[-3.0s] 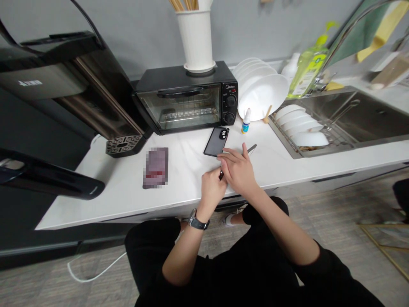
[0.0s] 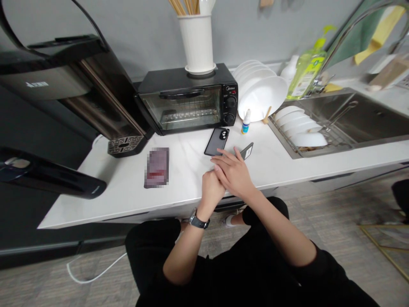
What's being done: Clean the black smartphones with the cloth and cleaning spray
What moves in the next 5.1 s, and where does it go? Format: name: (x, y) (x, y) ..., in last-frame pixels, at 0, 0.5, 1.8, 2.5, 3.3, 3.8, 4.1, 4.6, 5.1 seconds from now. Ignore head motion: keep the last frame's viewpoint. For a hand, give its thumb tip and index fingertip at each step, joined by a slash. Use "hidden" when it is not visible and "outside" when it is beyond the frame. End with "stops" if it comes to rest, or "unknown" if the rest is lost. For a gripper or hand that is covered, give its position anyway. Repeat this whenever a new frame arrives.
black smartphone: (233, 164) (233, 164) (240, 166) (238, 164) (238, 164) (245, 161) (239, 165) (245, 162) (238, 165)
gray cleaning cloth: hidden hidden (241, 152) (248, 149) (249, 149) (233, 162) (251, 150) (234, 158) (249, 146)
right hand: (216, 165)/(209, 162) (235, 147)/(227, 151) (229, 166)/(229, 153) (238, 162)/(237, 151) (238, 161)/(239, 150) (223, 186)/(220, 171) (243, 164)/(239, 154) (221, 178)/(219, 163) (239, 159)/(240, 149)

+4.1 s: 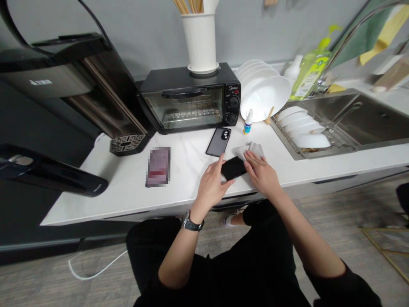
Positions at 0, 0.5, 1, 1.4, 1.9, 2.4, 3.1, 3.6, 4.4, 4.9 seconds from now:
black smartphone: (240, 165) (247, 162) (239, 166) (247, 163) (237, 167) (248, 161) (247, 162) (240, 164) (240, 167) (244, 162)
gray cleaning cloth: (252, 151) (235, 159) (251, 147) (235, 158) (250, 147) (237, 160) (236, 160) (252, 148) (249, 153) (230, 159)
left hand: (232, 180)/(225, 153) (221, 180)/(224, 154) (232, 181)/(226, 154) (221, 180)/(225, 155) (232, 180)/(226, 154) (228, 179)/(225, 154) (221, 178)/(225, 155) (232, 181)/(226, 155) (232, 179)/(225, 154) (222, 177)/(225, 154)
right hand: (244, 164)/(240, 154) (221, 178)/(220, 163) (240, 160)/(241, 150) (221, 179)/(221, 163) (237, 159)/(239, 150) (232, 179)/(226, 167) (221, 179)/(220, 164) (242, 160)/(242, 151) (244, 168)/(239, 164) (220, 176)/(216, 166)

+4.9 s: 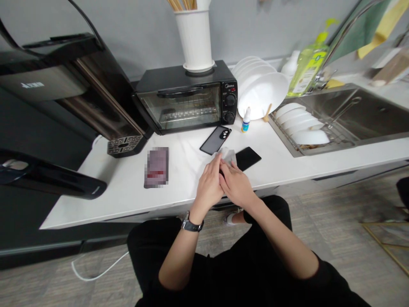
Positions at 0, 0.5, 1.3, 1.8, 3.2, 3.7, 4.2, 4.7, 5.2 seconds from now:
black smartphone: (243, 160) (235, 166) (235, 165) (234, 166) (244, 160) (239, 162) (245, 160) (235, 165) (244, 160)
gray cleaning cloth: (229, 158) (245, 145) (249, 146) (242, 154) (232, 159) (251, 144) (232, 158) (248, 147) (230, 155)
left hand: (221, 176)/(223, 152) (231, 178)/(224, 153) (231, 178)/(222, 152) (231, 178)/(223, 152) (222, 176)/(224, 153) (232, 177)/(225, 152) (222, 176)/(227, 154) (231, 178)/(227, 155) (222, 177)/(226, 154)
right hand: (219, 174)/(215, 165) (233, 158)/(235, 149) (235, 158)/(235, 148) (238, 172)/(231, 160) (220, 178)/(216, 164) (242, 153)/(239, 146) (222, 179)/(217, 165) (238, 159)/(237, 150) (222, 177)/(218, 163)

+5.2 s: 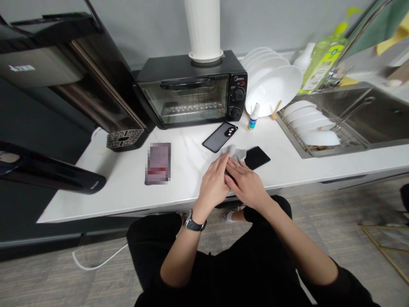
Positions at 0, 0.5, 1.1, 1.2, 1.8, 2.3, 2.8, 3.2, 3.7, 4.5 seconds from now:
black smartphone: (251, 160) (244, 163) (241, 166) (244, 165) (256, 158) (255, 159) (245, 163) (256, 159) (245, 166) (241, 168)
gray cleaning cloth: (236, 154) (259, 145) (251, 151) (252, 151) (240, 155) (233, 159) (247, 147) (231, 160) (247, 151) (248, 154)
left hand: (226, 176)/(232, 153) (236, 179)/(232, 153) (237, 178)/(233, 154) (237, 178)/(233, 154) (233, 177)/(232, 152) (233, 177)/(232, 153) (236, 178)/(232, 153) (233, 176)/(234, 153) (236, 178)/(232, 154) (237, 178)/(233, 153)
right hand: (226, 177)/(222, 161) (247, 159)/(249, 147) (243, 169)/(238, 157) (246, 162)/(241, 153) (233, 169)/(226, 155) (233, 167)/(230, 152) (251, 155)/(253, 141) (231, 170)/(228, 153) (250, 163)/(253, 146) (246, 167)/(245, 151)

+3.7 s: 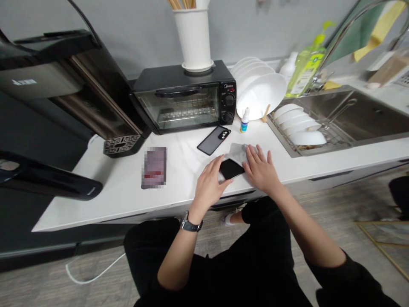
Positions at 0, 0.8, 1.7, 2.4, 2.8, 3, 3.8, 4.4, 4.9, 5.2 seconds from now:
black smartphone: (238, 166) (234, 167) (242, 160) (229, 174) (247, 155) (244, 154) (228, 166) (236, 169) (250, 157) (241, 162)
gray cleaning cloth: (240, 153) (241, 156) (234, 164) (235, 158) (232, 158) (233, 157) (243, 153) (238, 154) (235, 163) (250, 152)
right hand: (244, 164)/(245, 148) (240, 168)/(238, 152) (225, 178)/(219, 163) (232, 159)/(230, 149) (218, 167)/(217, 154) (217, 164)/(216, 151) (237, 156)/(237, 143) (234, 159)/(233, 145) (221, 175)/(215, 161) (244, 153)/(240, 144)

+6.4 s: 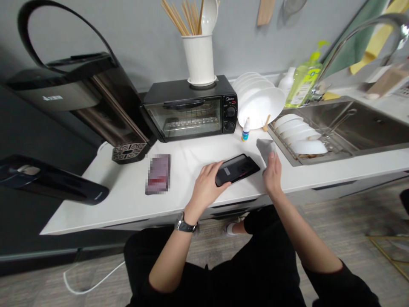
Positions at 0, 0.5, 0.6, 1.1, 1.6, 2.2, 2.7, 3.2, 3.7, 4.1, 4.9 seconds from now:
gray cleaning cloth: (266, 149) (243, 161) (234, 166) (244, 161) (242, 160) (244, 160) (244, 160) (238, 165) (249, 165) (239, 169) (241, 164)
left hand: (227, 181)/(225, 161) (227, 184)/(222, 160) (222, 183)/(221, 160) (230, 185)/(222, 159) (230, 185)/(222, 160) (230, 185)/(223, 160) (229, 185)/(222, 161) (230, 185)/(229, 169) (227, 182)/(229, 172) (225, 179)/(226, 174) (227, 184)/(226, 164)
right hand: (270, 153)/(262, 148) (230, 175)/(228, 164) (220, 185)/(216, 173) (241, 175)/(239, 163) (238, 171)/(235, 162) (236, 172)/(238, 160) (240, 172)/(238, 160) (243, 168)/(238, 166) (250, 159)/(244, 158) (242, 166)/(236, 166) (225, 175)/(224, 163)

